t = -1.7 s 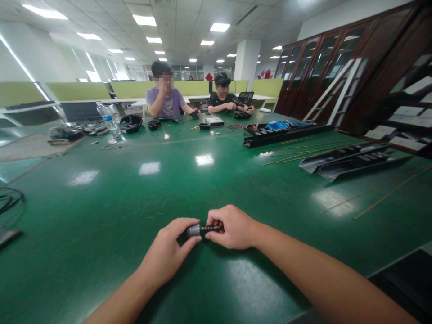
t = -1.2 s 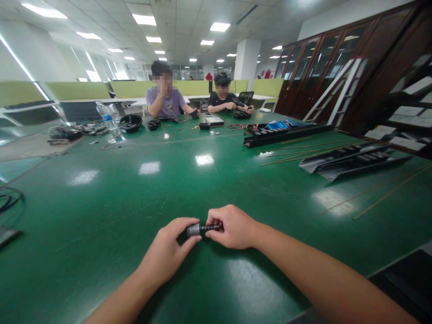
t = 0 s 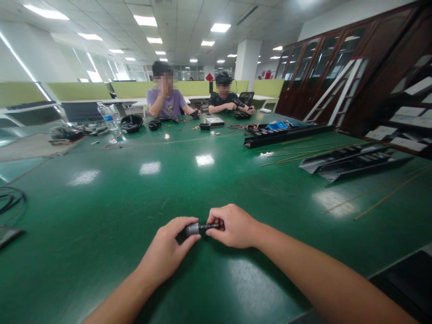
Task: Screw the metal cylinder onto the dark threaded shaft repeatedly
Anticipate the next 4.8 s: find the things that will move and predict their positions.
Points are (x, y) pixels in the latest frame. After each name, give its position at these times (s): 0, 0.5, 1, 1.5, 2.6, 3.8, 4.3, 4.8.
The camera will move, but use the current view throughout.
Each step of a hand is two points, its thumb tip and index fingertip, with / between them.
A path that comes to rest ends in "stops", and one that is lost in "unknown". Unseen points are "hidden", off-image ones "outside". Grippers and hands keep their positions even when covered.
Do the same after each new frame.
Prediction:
small dark rings: hidden hidden hidden hidden hidden (209, 232) (209, 232) (209, 247)
left hand: (197, 235)/(198, 222) (195, 235)/(198, 222) (193, 233)/(195, 220) (192, 231)/(193, 218) (190, 230)/(191, 216) unknown
right hand: (209, 234)/(210, 228) (209, 233)/(212, 228) (210, 230)/(212, 225) (210, 228)/(213, 224) (212, 227)/(214, 222) (209, 241)/(209, 234) (208, 243)/(209, 236) (210, 266)/(208, 252)

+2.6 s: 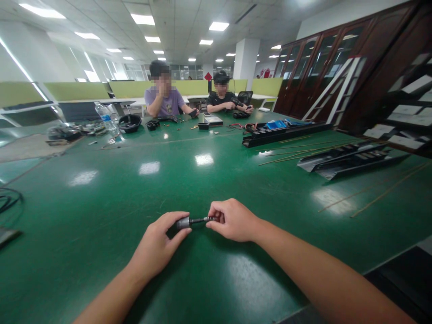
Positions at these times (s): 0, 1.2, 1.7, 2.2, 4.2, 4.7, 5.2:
small dark rings: hidden (207, 230) (207, 231) (207, 246) hidden hidden hidden
right hand: (210, 226)/(211, 221) (207, 239)/(207, 233) (206, 241)/(207, 234) (207, 264)/(206, 251) (213, 266)/(202, 250) (213, 266)/(202, 250) (214, 253)/(231, 243)

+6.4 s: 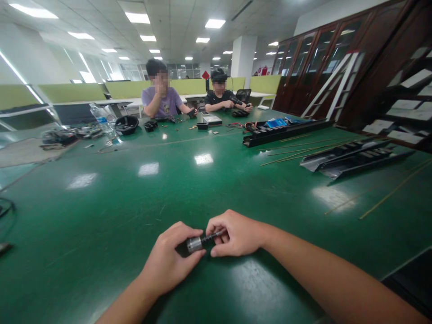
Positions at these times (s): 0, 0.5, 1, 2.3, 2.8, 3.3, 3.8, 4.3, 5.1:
right hand: (213, 259)/(210, 243) (214, 251)/(209, 246) (215, 253)/(208, 244) (211, 255)/(209, 247) (211, 252)/(209, 247) stops

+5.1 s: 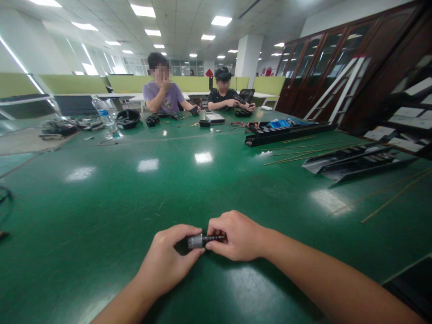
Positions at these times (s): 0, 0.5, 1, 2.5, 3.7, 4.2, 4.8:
metal cylinder with dark shaft: (201, 240) (201, 240) (200, 241) (198, 238) (195, 235) stops
left hand: (200, 247)/(202, 234) (199, 246)/(201, 235) (199, 247)/(201, 234) (196, 244)/(198, 232) (192, 243)/(194, 229) stops
right hand: (210, 248)/(211, 241) (209, 248)/(210, 241) (210, 248)/(211, 240) (211, 243)/(213, 237) (212, 241)/(214, 236) stops

